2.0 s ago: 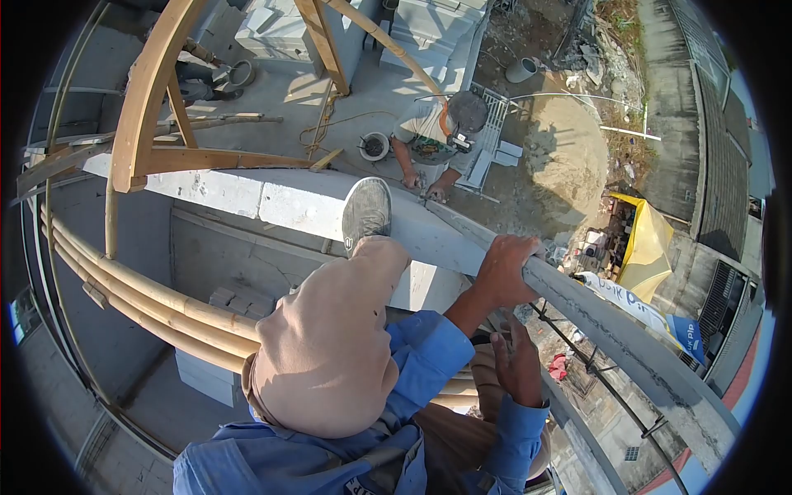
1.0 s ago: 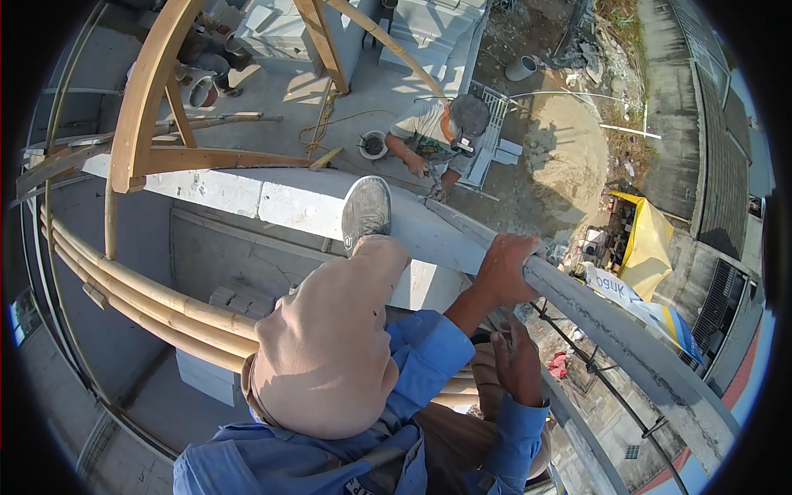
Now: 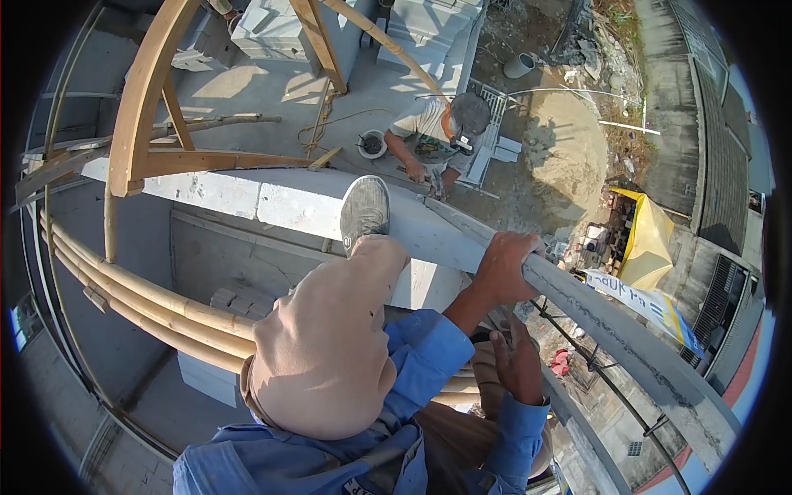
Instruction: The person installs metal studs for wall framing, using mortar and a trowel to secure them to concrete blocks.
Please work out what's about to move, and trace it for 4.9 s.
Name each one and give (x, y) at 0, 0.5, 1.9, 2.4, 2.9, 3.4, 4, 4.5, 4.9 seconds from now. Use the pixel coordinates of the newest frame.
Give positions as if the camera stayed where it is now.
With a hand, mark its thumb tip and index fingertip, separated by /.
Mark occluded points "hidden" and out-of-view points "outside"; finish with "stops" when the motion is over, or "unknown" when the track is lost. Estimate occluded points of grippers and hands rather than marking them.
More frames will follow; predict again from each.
long grey metal stud: (582, 303) (582, 304) (580, 302) (581, 302) (580, 302) (585, 297) (655, 227) (717, 303) hidden
left hand: (545, 284)/(536, 257) (543, 283)/(537, 256) (544, 285)/(537, 257) (544, 283)/(536, 257) (543, 284)/(537, 258) (539, 280)/(535, 253) (565, 284)/(560, 252) (708, 337)/(676, 300) (707, 313)/(680, 281)
right hand: (497, 334)/(508, 311) (496, 335)/(507, 312) (496, 334)/(507, 312) (496, 334)/(508, 312) (496, 334)/(506, 313) (496, 340)/(513, 317) (545, 398)/(580, 370) (559, 412)/(597, 387) (559, 396)/(598, 369)

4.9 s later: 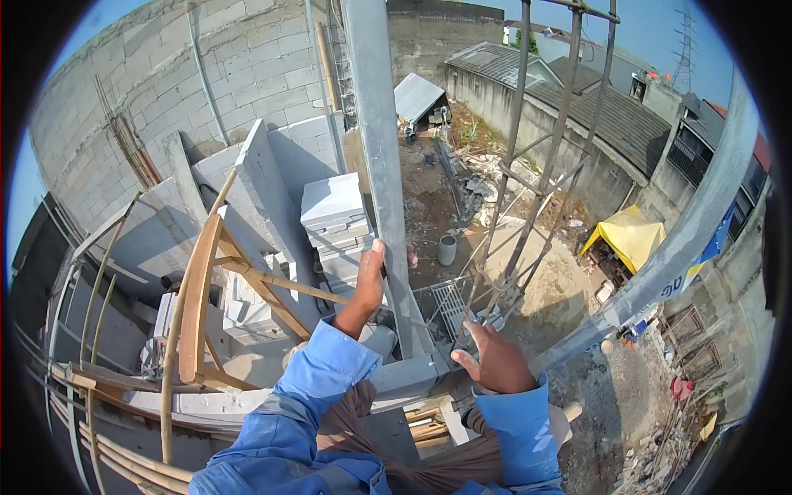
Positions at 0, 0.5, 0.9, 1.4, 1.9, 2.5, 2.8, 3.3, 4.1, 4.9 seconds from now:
long grey metal stud: (384, 173) (365, 173) (379, 159) (387, 155) stops
right hand: (456, 354)/(472, 322) (468, 308)/(493, 280) (477, 303)/(512, 268) (477, 304)/(512, 270) (478, 303)/(512, 268) (469, 304)/(511, 269) stops

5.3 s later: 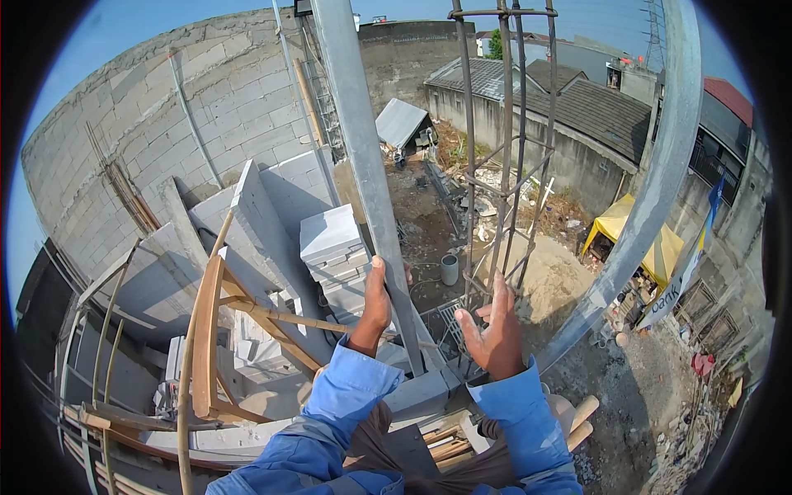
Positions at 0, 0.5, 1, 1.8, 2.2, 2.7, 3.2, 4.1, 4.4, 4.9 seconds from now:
long grey metal stud: (369, 177) (368, 175) (368, 175) (368, 175) (369, 177) (369, 177) (374, 188) (398, 243) (401, 242) (410, 238)
left hand: (370, 258)/(404, 265) (369, 258)/(403, 265) (369, 257)/(404, 266) (370, 257)/(405, 265) (370, 257)/(403, 265) (369, 257)/(403, 265) (369, 257)/(405, 266) (377, 257)/(413, 265) (384, 255)/(417, 260) (394, 256)/(422, 252)
right hand: (461, 314)/(500, 271) (460, 314)/(499, 273) (459, 314)/(498, 271) (459, 315)/(498, 271) (458, 314)/(498, 273) (458, 315)/(497, 271) (459, 316)/(499, 272) (465, 318)/(506, 274) (471, 320)/(512, 277) (476, 315)/(516, 272)

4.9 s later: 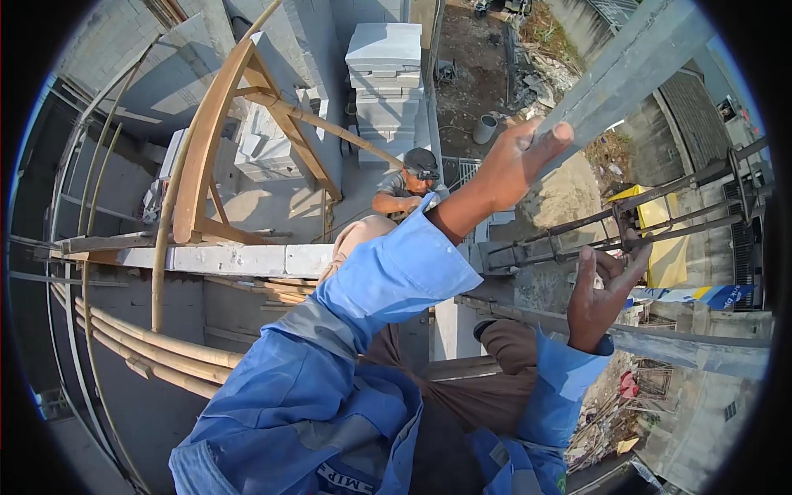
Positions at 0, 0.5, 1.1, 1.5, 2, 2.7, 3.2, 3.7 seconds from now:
long grey metal stud: (579, 118) (553, 136) (551, 139) (550, 138) (548, 142) stops
left hand: (564, 131)/(568, 136) (554, 125)/(563, 142) (554, 124)/(562, 142) (551, 123)/(559, 146) (540, 113)/(559, 138) stops

